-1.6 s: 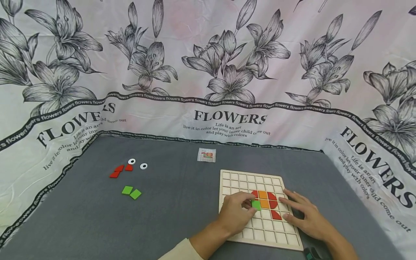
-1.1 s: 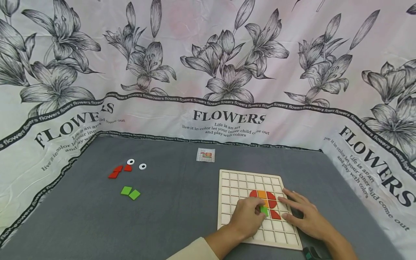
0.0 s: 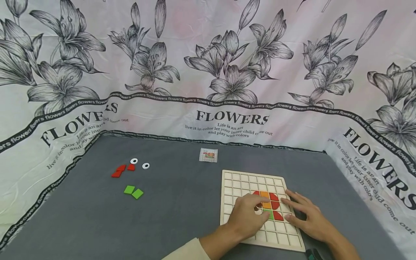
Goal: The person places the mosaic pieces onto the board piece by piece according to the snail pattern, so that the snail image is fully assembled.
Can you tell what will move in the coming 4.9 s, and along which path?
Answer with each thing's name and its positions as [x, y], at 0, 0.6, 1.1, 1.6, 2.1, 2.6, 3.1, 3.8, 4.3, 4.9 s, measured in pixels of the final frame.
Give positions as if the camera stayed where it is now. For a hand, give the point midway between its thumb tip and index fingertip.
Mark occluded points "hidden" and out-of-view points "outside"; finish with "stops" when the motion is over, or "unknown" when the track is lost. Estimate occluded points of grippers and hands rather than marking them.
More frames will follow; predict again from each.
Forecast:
green square tile: [138, 194] [138, 194] [138, 194] [138, 194] [138, 194] [140, 192] [143, 189] [164, 188] [191, 189] [227, 201]
left hand: [271, 204] [235, 192] [194, 186] [160, 181] [140, 184] [144, 188] [147, 188] [167, 185] [192, 186] [228, 196]

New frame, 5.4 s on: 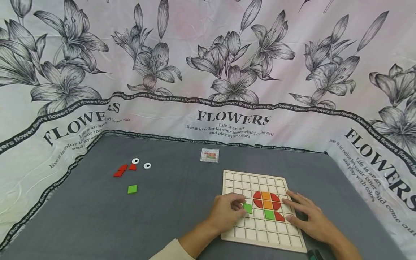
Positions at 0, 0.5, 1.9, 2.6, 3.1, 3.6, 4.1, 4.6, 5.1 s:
green square tile: [248, 208] [258, 212] stops
red quarter-circle tile: [118, 174] [118, 174] [118, 174] [118, 174] [118, 174] [118, 173] [124, 174] stops
left hand: [248, 203] [260, 206] [227, 185] [173, 168] [135, 165] [119, 172] [126, 172] [132, 172] [132, 171]

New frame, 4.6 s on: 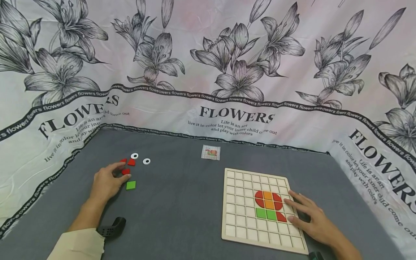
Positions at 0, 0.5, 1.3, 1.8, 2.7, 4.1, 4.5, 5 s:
red quarter-circle tile: [125, 171] [126, 170] [132, 166] [132, 166] [136, 165] [166, 177] [195, 190] [224, 200]
left hand: [132, 168] [131, 167] [138, 166] [133, 164] [138, 162] [170, 172] [199, 184] [226, 197]

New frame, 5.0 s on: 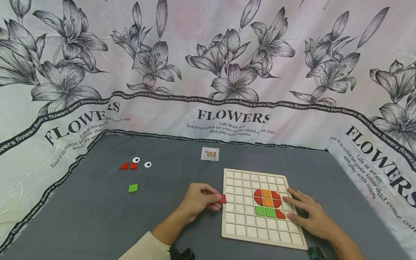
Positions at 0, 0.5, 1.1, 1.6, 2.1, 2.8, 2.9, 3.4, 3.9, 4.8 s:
green square tile: [133, 188] [133, 188] [133, 188] [133, 188] [133, 188] [133, 188] [133, 188] [133, 187] [134, 187] [183, 184]
red quarter-circle tile: [223, 199] [245, 208] [249, 209] stops
left hand: [224, 196] [247, 204] [251, 205] [249, 203] [235, 194] [175, 179] [165, 177] [137, 181] [137, 185] [185, 182]

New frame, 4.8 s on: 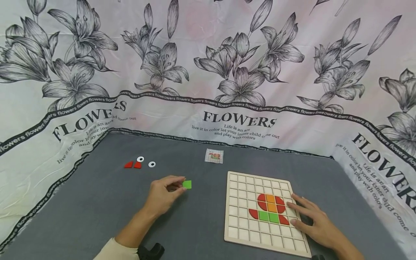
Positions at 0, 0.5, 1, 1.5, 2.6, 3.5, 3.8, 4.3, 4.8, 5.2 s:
green square tile: [187, 185] [219, 189] [244, 197] [253, 204] stops
red quarter-circle tile: [138, 165] [138, 165] [138, 165] [138, 165] [138, 165] [138, 165] [138, 165] [138, 165] [141, 170] [144, 174]
left hand: [190, 183] [222, 186] [246, 195] [255, 199] [246, 189] [173, 160] [149, 159] [141, 164] [144, 167] [148, 169]

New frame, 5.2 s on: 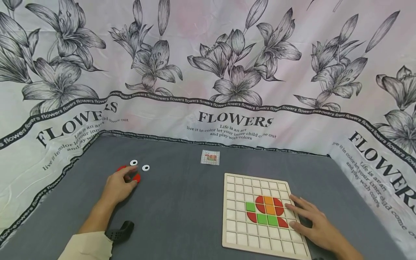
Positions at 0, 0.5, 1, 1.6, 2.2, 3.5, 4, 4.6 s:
red quarter-circle tile: [137, 178] [142, 180] [144, 172] [179, 173] [222, 181] [251, 198] stops
left hand: [142, 172] [144, 176] [148, 170] [182, 171] [225, 180] [253, 193] [248, 187] [213, 173]

